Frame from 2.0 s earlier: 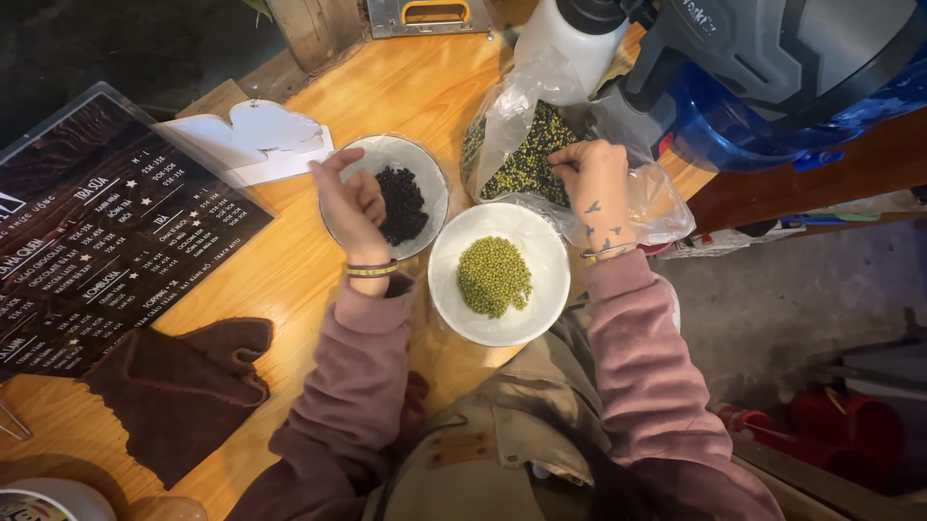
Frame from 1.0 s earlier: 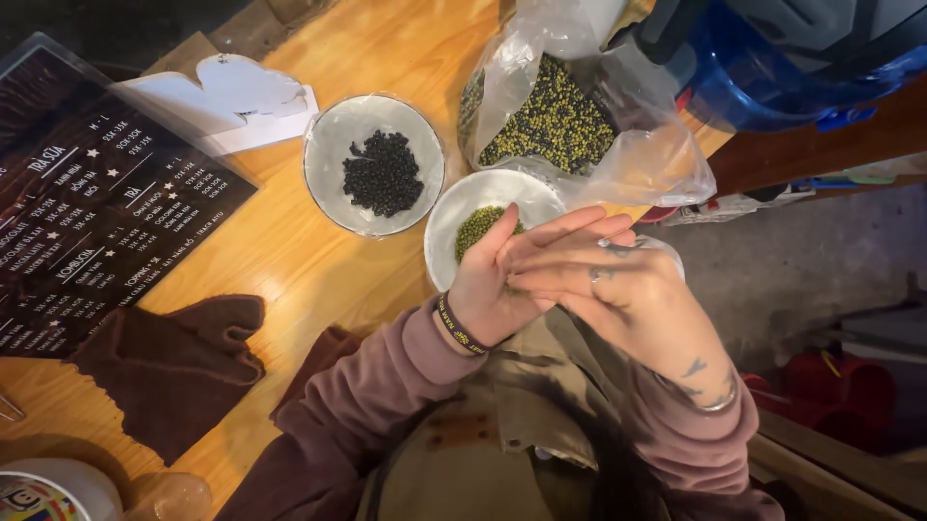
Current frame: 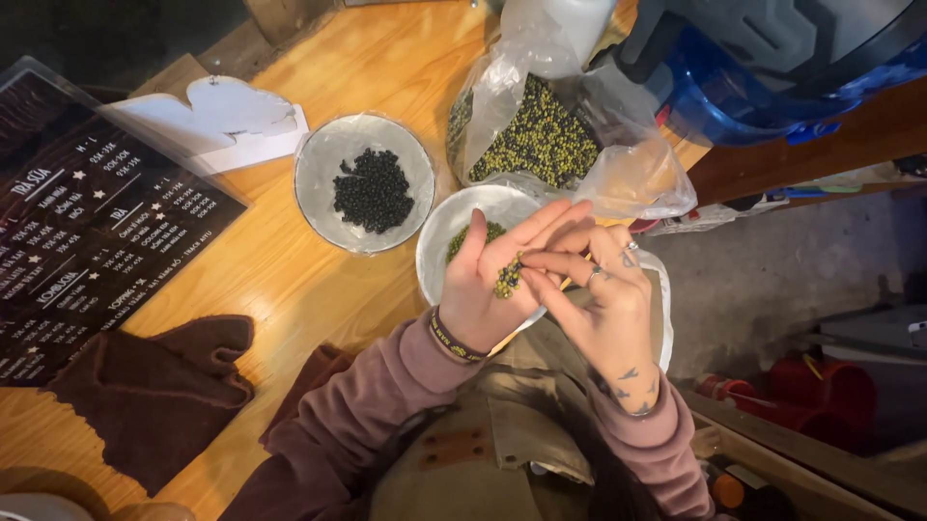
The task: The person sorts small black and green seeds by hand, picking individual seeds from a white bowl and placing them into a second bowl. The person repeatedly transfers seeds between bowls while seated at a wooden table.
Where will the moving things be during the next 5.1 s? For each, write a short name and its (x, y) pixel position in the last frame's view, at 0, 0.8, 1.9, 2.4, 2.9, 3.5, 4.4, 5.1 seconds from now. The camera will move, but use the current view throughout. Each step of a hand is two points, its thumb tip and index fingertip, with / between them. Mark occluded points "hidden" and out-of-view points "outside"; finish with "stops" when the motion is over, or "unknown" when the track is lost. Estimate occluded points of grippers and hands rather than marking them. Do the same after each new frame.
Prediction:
small handful of green and black seeds: (507, 279) (507, 280) (487, 268) (490, 273) (498, 275) stops
left hand: (472, 210)/(568, 201) (474, 207)/(572, 204) (453, 198)/(546, 180) (452, 202)/(549, 180) (459, 204)/(557, 187) stops
right hand: (527, 274)/(530, 262) (529, 266)/(524, 269) (539, 270)/(536, 269) (518, 282)/(515, 279) (519, 278)/(513, 269) (517, 285)/(518, 278) stops

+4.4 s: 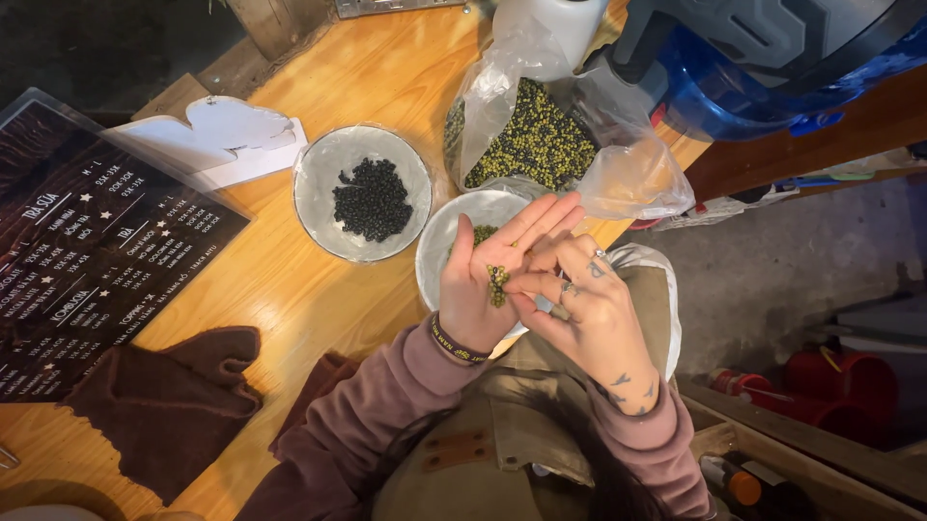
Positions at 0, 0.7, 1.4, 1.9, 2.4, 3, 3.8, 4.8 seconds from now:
small handful of green and black seeds: (497, 284) (495, 284) (497, 279) (500, 287) (477, 267) (495, 285) (497, 288) (486, 279)
left hand: (456, 214)/(555, 196) (456, 213)/(553, 194) (459, 208)/(553, 192) (467, 213)/(561, 201) (434, 201)/(528, 174) (456, 212)/(552, 194) (463, 216)/(555, 200) (435, 212)/(534, 185)
right hand: (516, 291)/(509, 287) (509, 285)/(507, 283) (522, 276)/(514, 267) (518, 274)/(514, 270) (536, 274)/(535, 271) (506, 285)/(501, 273) (511, 284)/(507, 281) (490, 290)/(490, 285)

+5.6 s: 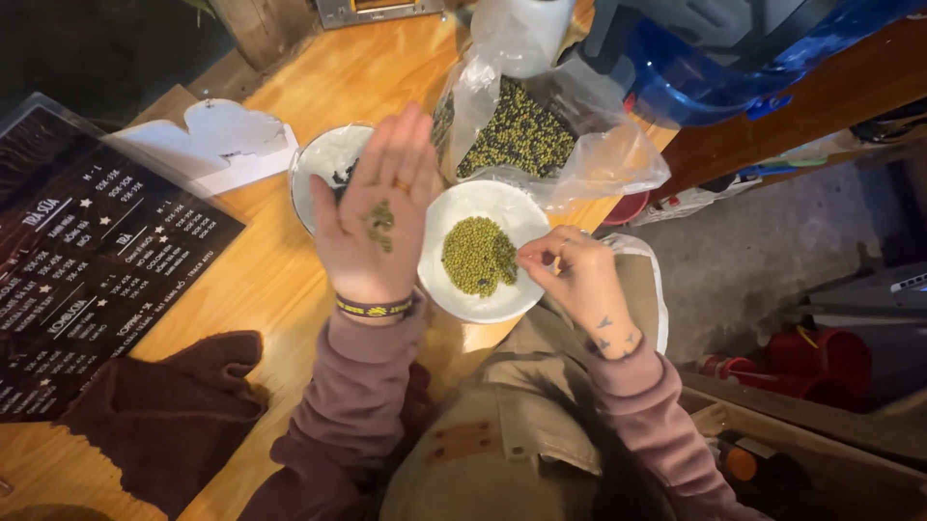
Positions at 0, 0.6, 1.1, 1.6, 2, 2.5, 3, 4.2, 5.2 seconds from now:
small handful of green and black seeds: (381, 224) (388, 216) (383, 215) (368, 216) (367, 214) (364, 214) (359, 214) (312, 215) (290, 220)
left hand: (311, 177)/(389, 114) (312, 162)/(403, 108) (312, 162)/(399, 110) (294, 162)/(376, 108) (294, 161)/(376, 107) (290, 159)/(371, 106) (284, 162)/(366, 106) (230, 171)/(303, 105) (199, 182)/(270, 105)
right hand: (522, 259)/(523, 253) (530, 244)/(532, 240) (527, 245)/(531, 242) (486, 271)/(490, 266) (489, 268)/(489, 265) (492, 253)/(494, 254) (491, 254)/(490, 255) (443, 263)/(439, 250) (422, 187)/(417, 177)

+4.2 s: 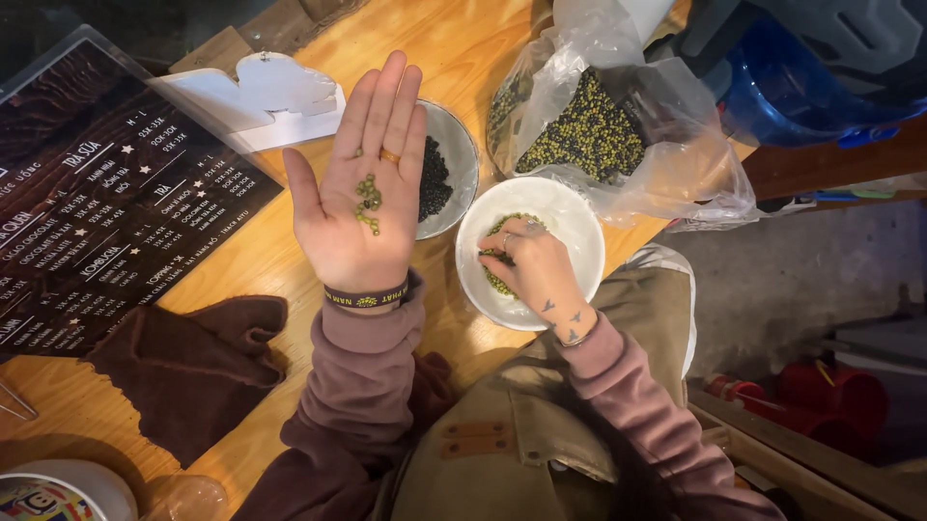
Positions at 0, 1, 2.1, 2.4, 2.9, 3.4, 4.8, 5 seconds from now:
small handful of green and black seeds: (366, 201) (344, 204) (377, 200) (377, 200) (384, 200) stops
left hand: (287, 144)/(374, 77) (255, 152)/(339, 74) (302, 146)/(385, 80) (300, 144)/(386, 79) (308, 142)/(396, 80) (312, 141)/(402, 83) (307, 146)/(390, 78) (309, 145)/(395, 79)
right hand: (484, 259)/(482, 245) (487, 186)/(484, 175) (523, 260)/(527, 252) (527, 262)/(533, 255) (543, 285)/(534, 282) (518, 290)/(520, 282) (537, 285)/(541, 278) (523, 291)/(525, 283)

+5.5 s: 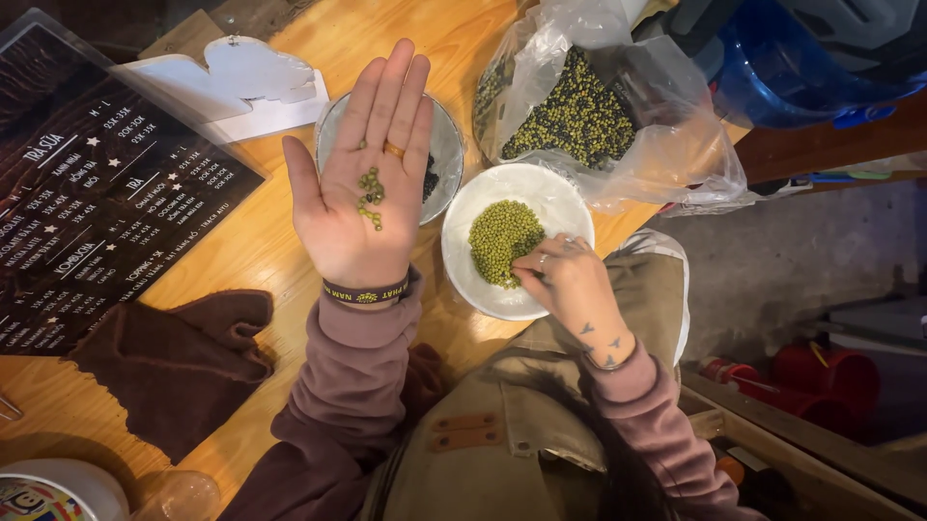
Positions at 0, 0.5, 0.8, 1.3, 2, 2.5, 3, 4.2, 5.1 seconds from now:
small handful of green and black seeds: (371, 194) (371, 195) (373, 195) (373, 195) (353, 194) (364, 204) (530, 259) (536, 260) (525, 261)
left hand: (288, 134)/(380, 67) (288, 133)/(382, 65) (290, 131)/(383, 65) (292, 132)/(386, 67) (264, 136)/(353, 60) (269, 143)/(367, 65) (479, 180)/(588, 157) (483, 190)/(589, 164) (474, 185)/(575, 159)
right hand: (519, 269)/(519, 268) (525, 276)/(527, 282) (506, 281)/(504, 273) (509, 278)/(510, 281) (518, 272)/(513, 256) (460, 153)/(453, 129) (566, 285)/(566, 278) (553, 262)/(547, 257) (543, 256)/(543, 257)

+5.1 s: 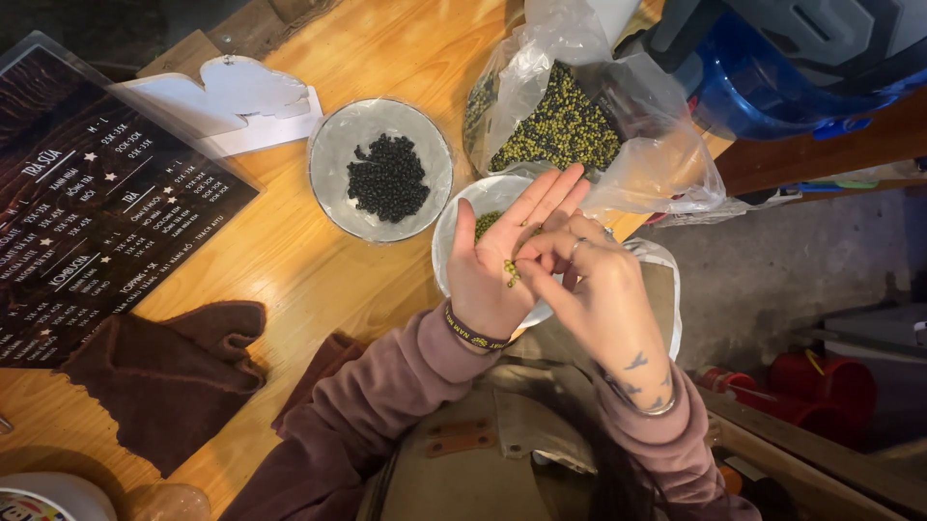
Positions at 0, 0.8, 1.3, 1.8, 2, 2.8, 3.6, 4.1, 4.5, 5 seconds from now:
small handful of green and black seeds: (511, 271) (506, 272) (505, 253) hidden hidden hidden hidden hidden hidden hidden
left hand: (461, 196)/(558, 171) (456, 192)/(556, 166) (452, 180)/(562, 157) (476, 182)/(563, 179) (456, 155)/(548, 149) (381, 162)/(474, 86) (415, 263)/(342, 124) (410, 373)/(394, 174) (363, 312)/(361, 145) (350, 238)/(369, 149)
right hand: (529, 266)/(528, 266) (515, 256)/(512, 257) (607, 230)/(616, 221) (626, 223)/(639, 216) (618, 221)/(632, 211) (520, 267)/(518, 271) (449, 229)/(464, 143) (470, 230)/(459, 254) (487, 236)/(450, 193) (537, 208)/(526, 199)

